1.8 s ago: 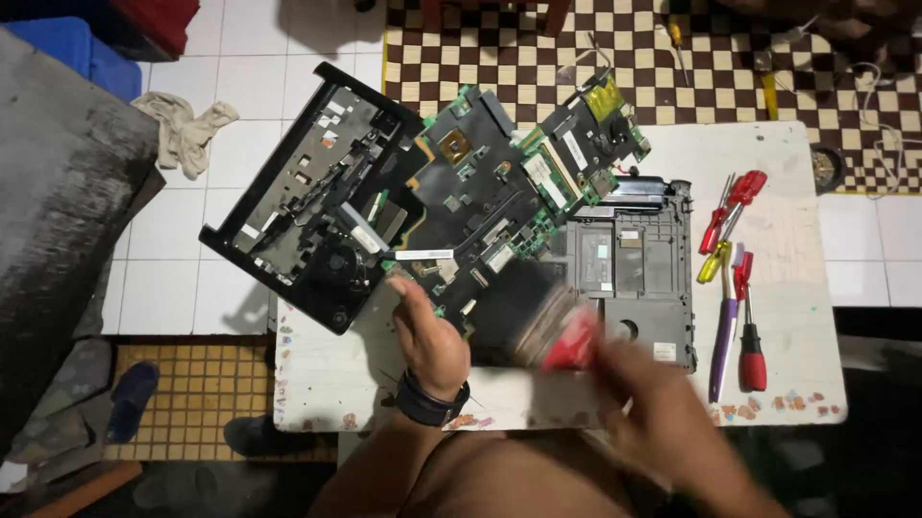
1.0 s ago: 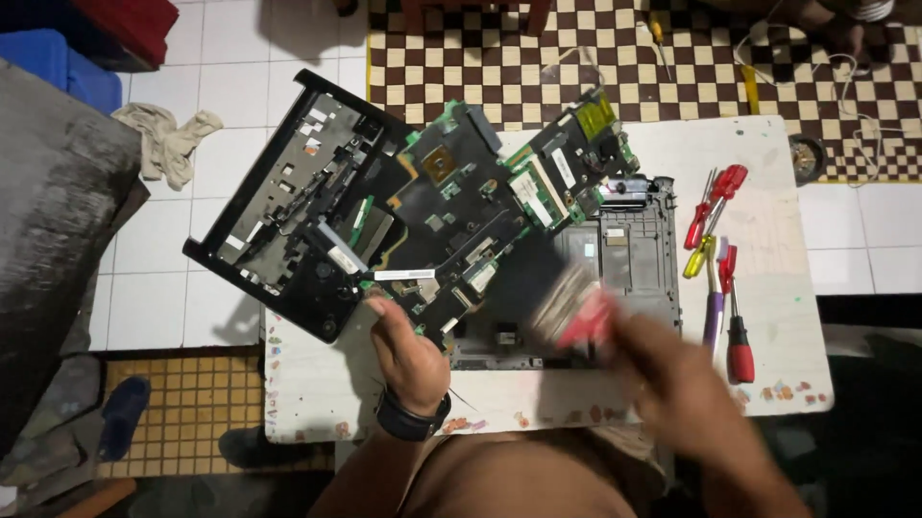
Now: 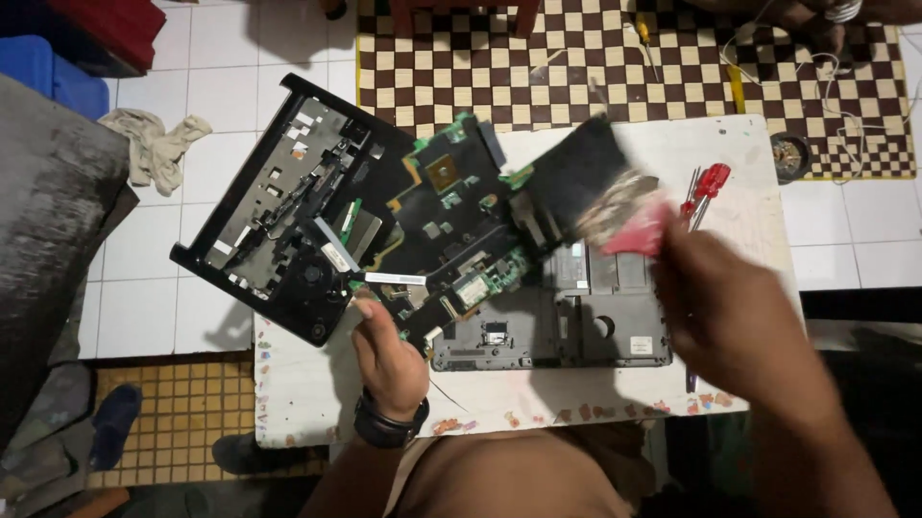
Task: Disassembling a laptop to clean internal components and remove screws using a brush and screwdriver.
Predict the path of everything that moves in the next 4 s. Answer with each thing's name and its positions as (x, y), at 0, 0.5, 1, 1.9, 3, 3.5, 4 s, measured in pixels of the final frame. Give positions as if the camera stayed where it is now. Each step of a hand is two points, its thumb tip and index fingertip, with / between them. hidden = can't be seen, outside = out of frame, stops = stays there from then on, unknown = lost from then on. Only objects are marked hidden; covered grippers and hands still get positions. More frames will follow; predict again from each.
laptop motherboard: (481, 219) (485, 216) (505, 227) (520, 227) (530, 233) (551, 238) (545, 239)
red-handled paintbrush: (627, 216) (569, 301) (523, 300) (497, 317) (485, 273) (483, 259) (483, 339)
left hand: (386, 323)/(368, 308) (386, 324)/(367, 302) (414, 317)/(384, 303) (420, 324)/(387, 312) (418, 330)/(395, 313) (428, 327)/(424, 305) (419, 323)/(433, 292)
right hand: (662, 278)/(655, 200) (619, 348)/(598, 279) (591, 328)/(545, 269) (571, 350)/(518, 301) (553, 323)/(509, 270) (558, 307)/(505, 255) (560, 390)/(511, 323)

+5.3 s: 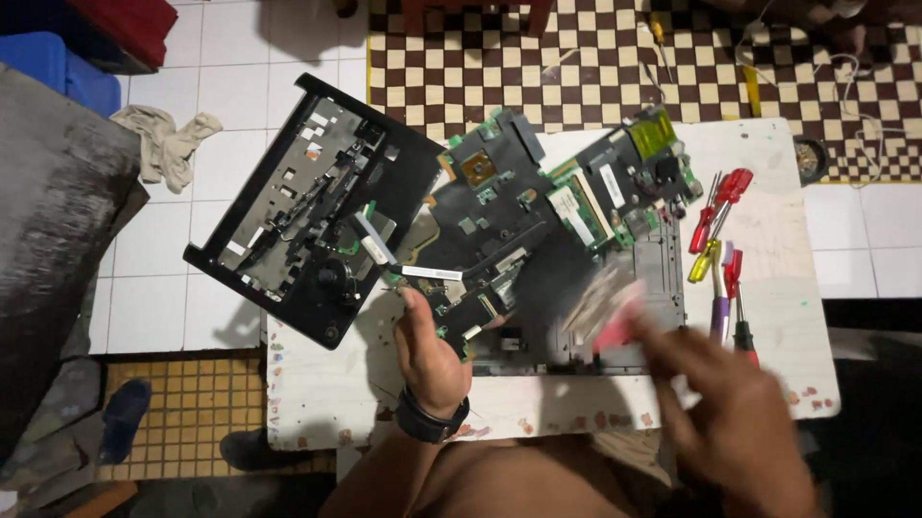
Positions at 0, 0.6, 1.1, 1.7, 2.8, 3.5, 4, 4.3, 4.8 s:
laptop motherboard: (527, 223) (493, 213) (478, 224) (488, 237) (503, 235) (502, 235) (463, 227) (515, 261) (557, 284)
red-handled paintbrush: (605, 308) (609, 285) (657, 264) (636, 283) (581, 286) (608, 266) (837, 273) (839, 268) (814, 258)
left hand: (438, 315)/(406, 295) (386, 303)/(418, 294) (402, 325)/(367, 308) (404, 334)/(371, 320) (414, 334)/(382, 323) (416, 327)/(382, 310) (363, 315)/(345, 285) (393, 288)/(413, 278) (439, 283)/(490, 302)
right hand: (649, 379)/(629, 311) (639, 367)/(626, 299) (678, 347)/(668, 287) (688, 337)/(675, 269) (647, 336)/(620, 277) (639, 357)/(618, 285) (808, 341)/(824, 317) (828, 325)/(853, 281) (798, 311)/(826, 270)

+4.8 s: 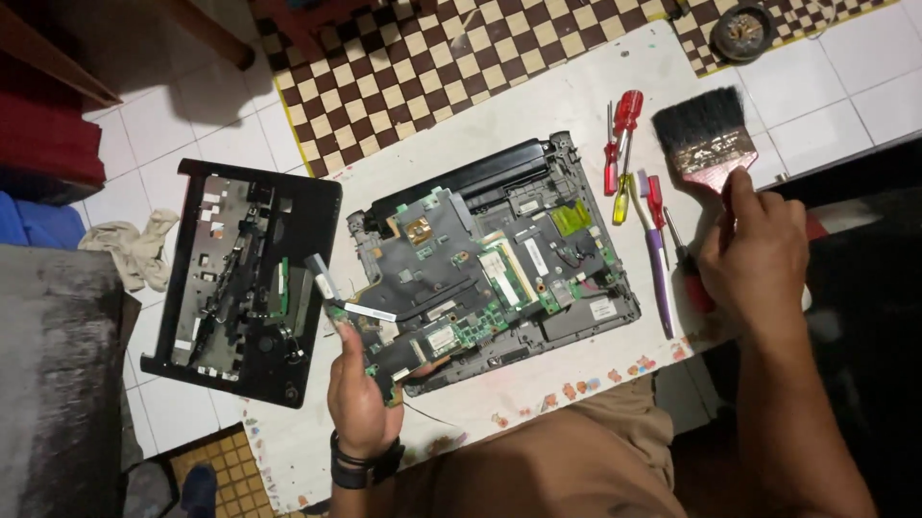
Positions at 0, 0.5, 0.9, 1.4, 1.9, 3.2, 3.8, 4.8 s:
laptop motherboard: (464, 283) (468, 284) (468, 287) (469, 287) (472, 288) (471, 289) (465, 291) (480, 274)
red-handled paintbrush: (715, 165) (699, 173) stops
left hand: (339, 328)/(406, 324) (345, 333)/(371, 317) (352, 355)/(366, 345) (372, 366)/(387, 356) (393, 379)/(376, 362) (378, 375)/(405, 379) (375, 378)/(375, 364) (367, 339)/(372, 339)
right hand: (723, 221)/(736, 171) (675, 231)/(705, 190) (504, 298)/(528, 260) (503, 288)/(521, 266) (497, 276)/(525, 255) (495, 274)/(521, 261) (489, 276)/(515, 261) (618, 282)/(642, 251)

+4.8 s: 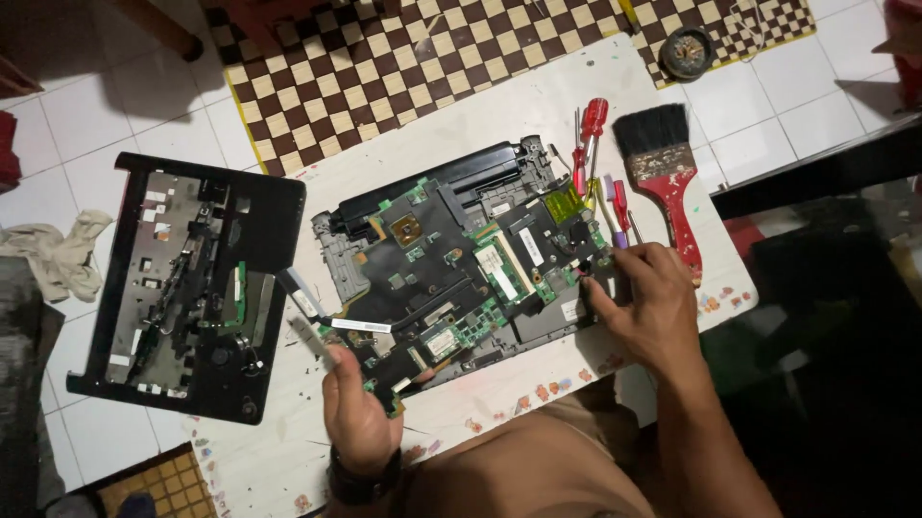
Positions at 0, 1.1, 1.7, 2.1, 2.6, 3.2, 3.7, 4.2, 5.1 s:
laptop motherboard: (455, 279) (445, 282) (456, 289) (463, 288) (459, 293) (448, 275) (469, 343) (477, 329) (416, 303)
left hand: (338, 350)/(341, 350) (340, 366)/(322, 349) (315, 341)/(323, 304) (328, 324)/(369, 358) (365, 341)/(345, 336) (345, 353)/(318, 326) (307, 394)/(320, 365) (337, 377)/(332, 332) (282, 368)/(314, 346)
right hand: (590, 285)/(612, 255) (603, 277)/(601, 270) (621, 261)/(611, 239) (606, 274)/(590, 272) (602, 279)/(594, 272) (606, 280)/(615, 258) (623, 251)/(599, 240) (611, 245)/(596, 221) (665, 230)/(702, 213)

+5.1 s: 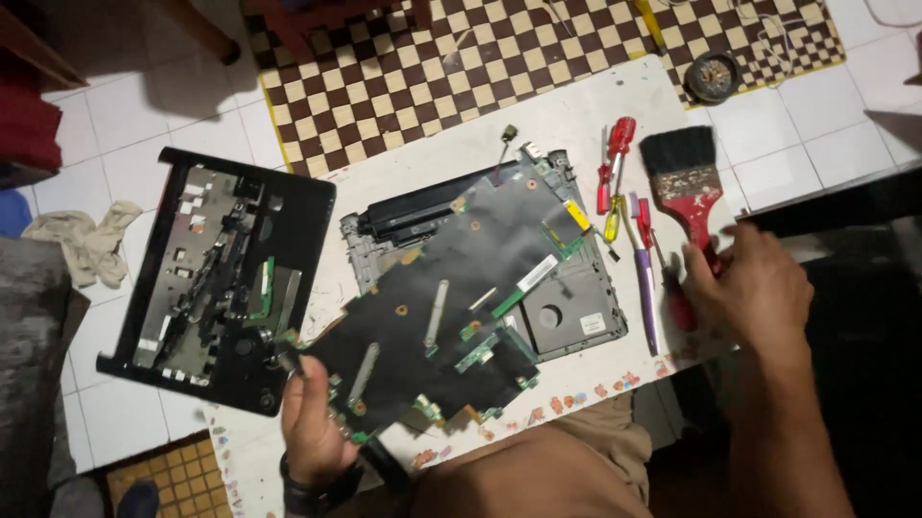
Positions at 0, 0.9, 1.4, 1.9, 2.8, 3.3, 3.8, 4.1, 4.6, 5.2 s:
laptop motherboard: (439, 305) (460, 268) (430, 251) (420, 261) (439, 250) (460, 261) (477, 263) (474, 274) (465, 303) (431, 286)
red-handled paintbrush: (689, 199) (498, 327) (543, 298) (558, 314) (487, 398) (459, 372) (449, 360) (488, 334) (530, 255) (592, 200)
left hand: (308, 359)/(338, 341) (354, 354)/(370, 383) (314, 345)/(335, 382) (308, 340)/(327, 377) (339, 347)/(367, 365) (357, 354)/(361, 371) (379, 352)/(348, 338) (343, 352)/(364, 376) (364, 370)/(338, 353) (285, 372)/(291, 346)
right hand: (691, 248)/(730, 233) (594, 410)/(562, 353) (610, 380)/(584, 330) (628, 384)/(600, 335) (582, 416)/(543, 374) (559, 402)/(511, 354) (549, 391)/(502, 348) (573, 352)/(540, 314) (615, 293)/(601, 253) (643, 282)/(635, 245)

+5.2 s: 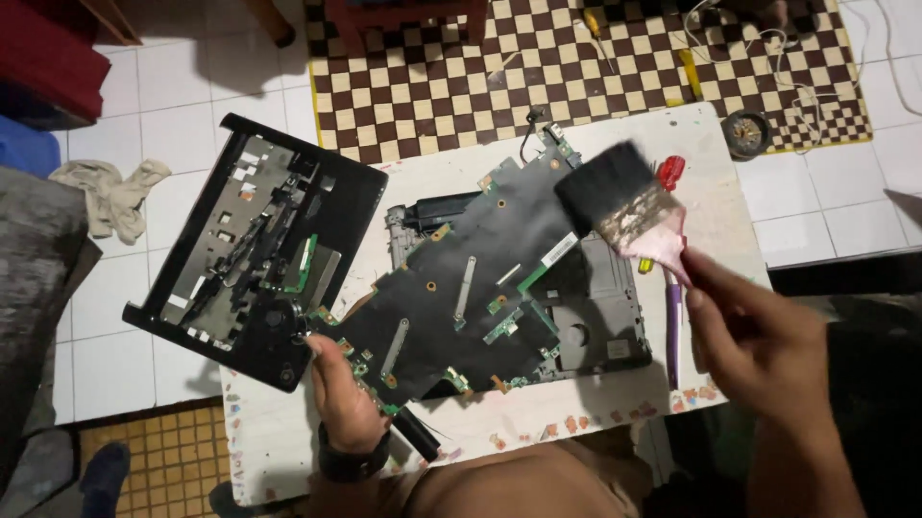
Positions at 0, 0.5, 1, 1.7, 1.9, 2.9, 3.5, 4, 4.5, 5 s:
laptop motherboard: (464, 288) (458, 271) (432, 252) (443, 246) (460, 243) (465, 278) (449, 296) (475, 314) (521, 353) (531, 375)
red-handled paintbrush: (645, 227) (582, 279) (564, 339) (499, 391) (490, 387) (586, 301) (762, 214) (723, 251) stops
left hand: (315, 348)/(318, 326) (306, 341)/(314, 328) (294, 341)/(297, 308) (336, 330)/(352, 363) (354, 335)/(365, 326) (314, 347)/(321, 331) (295, 347)/(297, 343) (310, 335)/(324, 319) (351, 333)/(366, 309) (324, 331)/(390, 309)
right hand: (684, 313)/(680, 276) (643, 361)/(636, 331) (631, 392)/(620, 350) (594, 429)/(548, 381) (596, 433)/(552, 394) (666, 320)/(652, 296) (775, 273)/(785, 247) (738, 304)/(745, 280) (681, 328)/(714, 263) (706, 375)/(668, 312)

